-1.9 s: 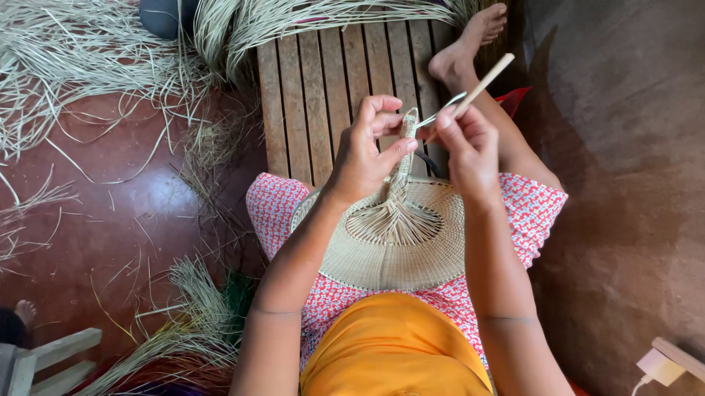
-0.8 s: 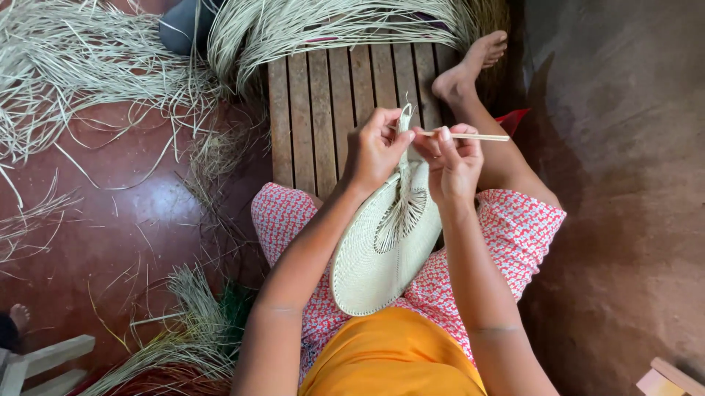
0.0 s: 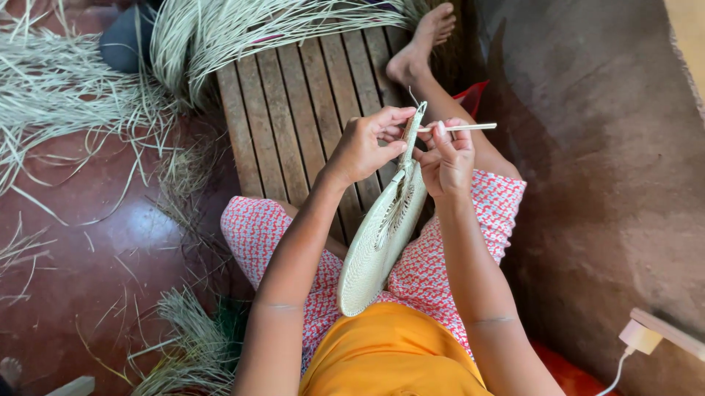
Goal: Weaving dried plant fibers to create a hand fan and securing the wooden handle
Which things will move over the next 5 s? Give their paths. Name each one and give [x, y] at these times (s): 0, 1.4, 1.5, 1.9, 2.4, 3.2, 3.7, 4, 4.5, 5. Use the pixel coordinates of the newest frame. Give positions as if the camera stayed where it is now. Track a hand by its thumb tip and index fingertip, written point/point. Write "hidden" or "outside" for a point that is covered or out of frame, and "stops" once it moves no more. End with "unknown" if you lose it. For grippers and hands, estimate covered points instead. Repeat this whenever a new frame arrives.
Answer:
woven straw hand fan: [384, 220] [406, 218] [404, 217] [404, 217] [414, 221] [416, 219] [415, 219] [413, 218] [409, 216] [396, 218]
thin wooden stick tool: [456, 128] [494, 146] [493, 147] [494, 144] [505, 141] [510, 150] [510, 155] [507, 155] [497, 143] [471, 135]
left hand: [405, 147]/[414, 110] [457, 105]/[445, 110] [454, 106]/[443, 110] [451, 148]/[441, 110] [461, 147]/[453, 123] [463, 120]/[462, 118] [454, 118]/[454, 121] [451, 118]/[451, 120] [445, 116]/[446, 117] [432, 130]/[439, 126]
right hand: [441, 125]/[446, 122] [479, 130]/[482, 134] [477, 132]/[480, 136] [479, 130]/[484, 134] [489, 130]/[495, 132] [493, 136]/[498, 140] [484, 134]/[493, 141] [483, 134]/[490, 141] [475, 128]/[482, 133] [457, 123]/[462, 125]

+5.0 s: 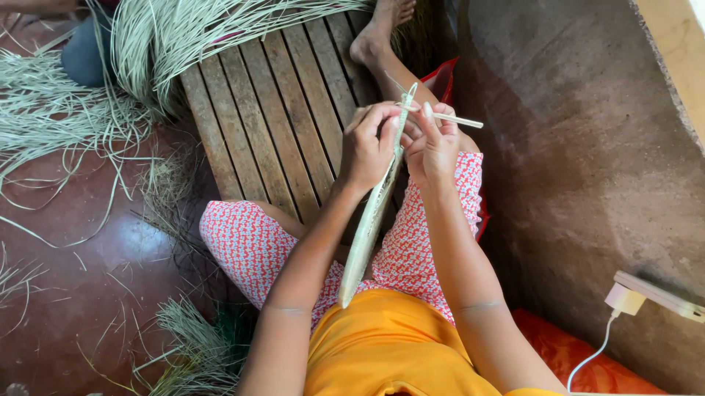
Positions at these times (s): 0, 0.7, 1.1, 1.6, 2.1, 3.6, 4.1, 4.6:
woven straw hand fan: [374, 209] [361, 215] [357, 214] [356, 215] [355, 215] [352, 215] stops
thin wooden stick tool: [443, 117] [421, 113] [418, 112] [414, 112] [411, 112] [404, 109] [402, 109] [399, 117]
left hand: [400, 115]/[406, 110] [366, 99]/[361, 115] [366, 110]/[363, 118] [366, 105]/[361, 106] [357, 109]/[350, 108] [354, 102]/[349, 108] [347, 104]/[348, 109] [358, 101]/[354, 102]
right hand: [427, 105]/[433, 107] [404, 106]/[410, 104] [398, 104]/[405, 104] [392, 103]/[400, 104] [389, 103]/[397, 105] [382, 102]/[390, 102] [380, 103]/[388, 103] [385, 109]/[389, 110]

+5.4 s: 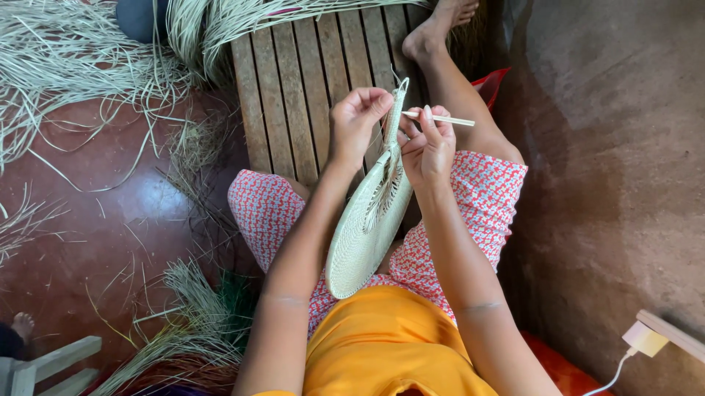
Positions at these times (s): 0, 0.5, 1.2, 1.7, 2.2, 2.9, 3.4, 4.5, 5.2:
woven straw hand fan: [372, 208] [377, 204] [387, 205] [389, 204] [385, 206] [382, 206] [379, 208] stops
thin wooden stick tool: [437, 118] [457, 123] [477, 120] [463, 108] [453, 105] [449, 104] [447, 105] [440, 105] [438, 107]
left hand: [393, 95]/[389, 93] [414, 114]/[412, 93] [424, 121]/[420, 101] [423, 123]/[413, 109] [398, 81]/[398, 89] [411, 93]/[408, 101] [399, 97]/[400, 99] [396, 102]/[392, 107] [392, 101]/[386, 103]
right hand: [428, 110]/[431, 109] [440, 109]/[447, 112] [456, 104]/[466, 109] [448, 98]/[455, 100] [437, 98]/[446, 101] [433, 98]/[442, 100] [430, 98]/[439, 102] [418, 97]/[426, 97] [415, 97]/[423, 98]

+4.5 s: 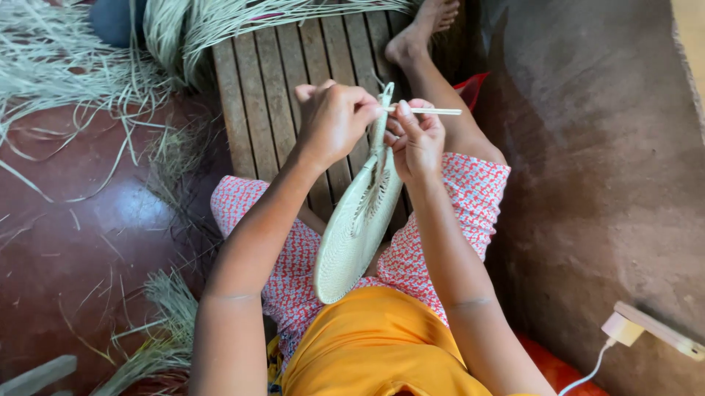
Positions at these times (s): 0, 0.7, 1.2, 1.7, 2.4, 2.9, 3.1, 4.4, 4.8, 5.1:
thin wooden stick tool: [423, 110] [422, 111] [417, 112] [412, 113] [409, 113] [408, 110] stops
left hand: [380, 108]/[376, 112] [376, 106]/[370, 109] [370, 107]/[367, 109] [366, 110]/[360, 112] [362, 107]/[354, 115] [358, 108]/[356, 112] [360, 112]/[357, 110] [350, 108]/[354, 112] [356, 107]/[354, 105] [355, 106]/[353, 100]
right hand: [402, 102]/[410, 102] [399, 102]/[407, 103] [392, 105]/[400, 106] [389, 105]/[398, 105] [385, 106]/[394, 106] stops

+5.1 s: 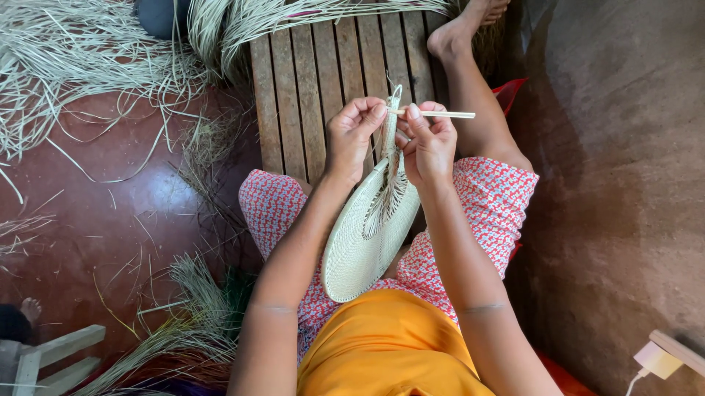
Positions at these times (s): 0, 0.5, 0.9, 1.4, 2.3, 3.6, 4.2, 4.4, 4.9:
woven straw hand fan: [372, 215] [374, 214] [372, 214] [371, 214] [368, 213] [368, 222] [374, 228] stops
thin wooden stick tool: [433, 113] [437, 113] [434, 113] [430, 111] [429, 116] [433, 113] [447, 127] [443, 127] [433, 122]
left hand: [385, 107]/[383, 101] [387, 109]/[387, 105] [390, 109]/[389, 108] [384, 104]/[385, 104] [385, 107]/[382, 104] [385, 114]/[385, 106] [407, 121]/[405, 115] [408, 124]/[403, 116] [410, 128]/[405, 120]
right hand: [413, 106]/[421, 104] [416, 104]/[424, 105] [412, 105]/[420, 105] [409, 105]/[416, 104] [415, 110]/[420, 109] [410, 120]/[409, 119] [411, 134]/[417, 133] [409, 136]/[416, 134] [400, 135]/[411, 138]

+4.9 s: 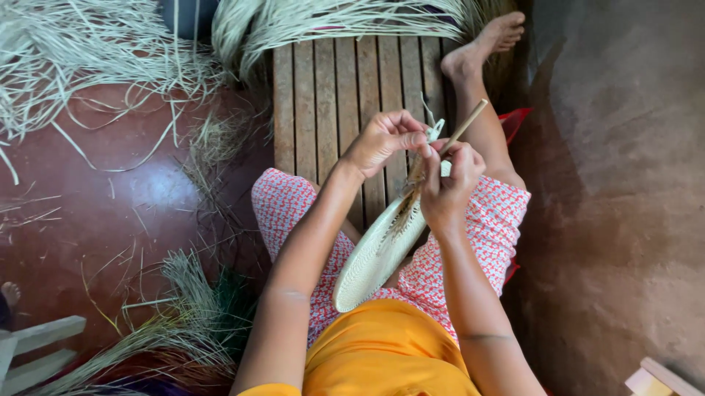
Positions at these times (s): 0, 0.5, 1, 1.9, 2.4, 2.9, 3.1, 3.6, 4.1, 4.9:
woven straw hand fan: [388, 232] [385, 233] [384, 231] [377, 232] [378, 234] [376, 219] [369, 207] [375, 226] [376, 221] [379, 217]
thin wooden stick tool: [455, 135] [451, 129] [455, 134] [459, 129] [456, 135] [469, 136] [497, 138] [476, 153] [453, 141] [462, 126]
left hand: [430, 140]/[425, 133] [432, 136]/[426, 132] [437, 139]/[432, 135] [409, 137]/[418, 134] [420, 147]/[424, 133] [409, 151]/[403, 127] [387, 132]/[386, 111] [411, 155]/[398, 131] [380, 133]/[384, 127] [414, 134]/[409, 122]
right hand: [423, 145]/[433, 149] [426, 143]/[432, 149] [434, 146]/[439, 154] [443, 143]/[436, 149] [424, 147]/[425, 150] [469, 141]/[446, 144] [489, 141]/[474, 132] [457, 142]/[466, 143] [430, 133]/[438, 131] [453, 120]/[456, 119]

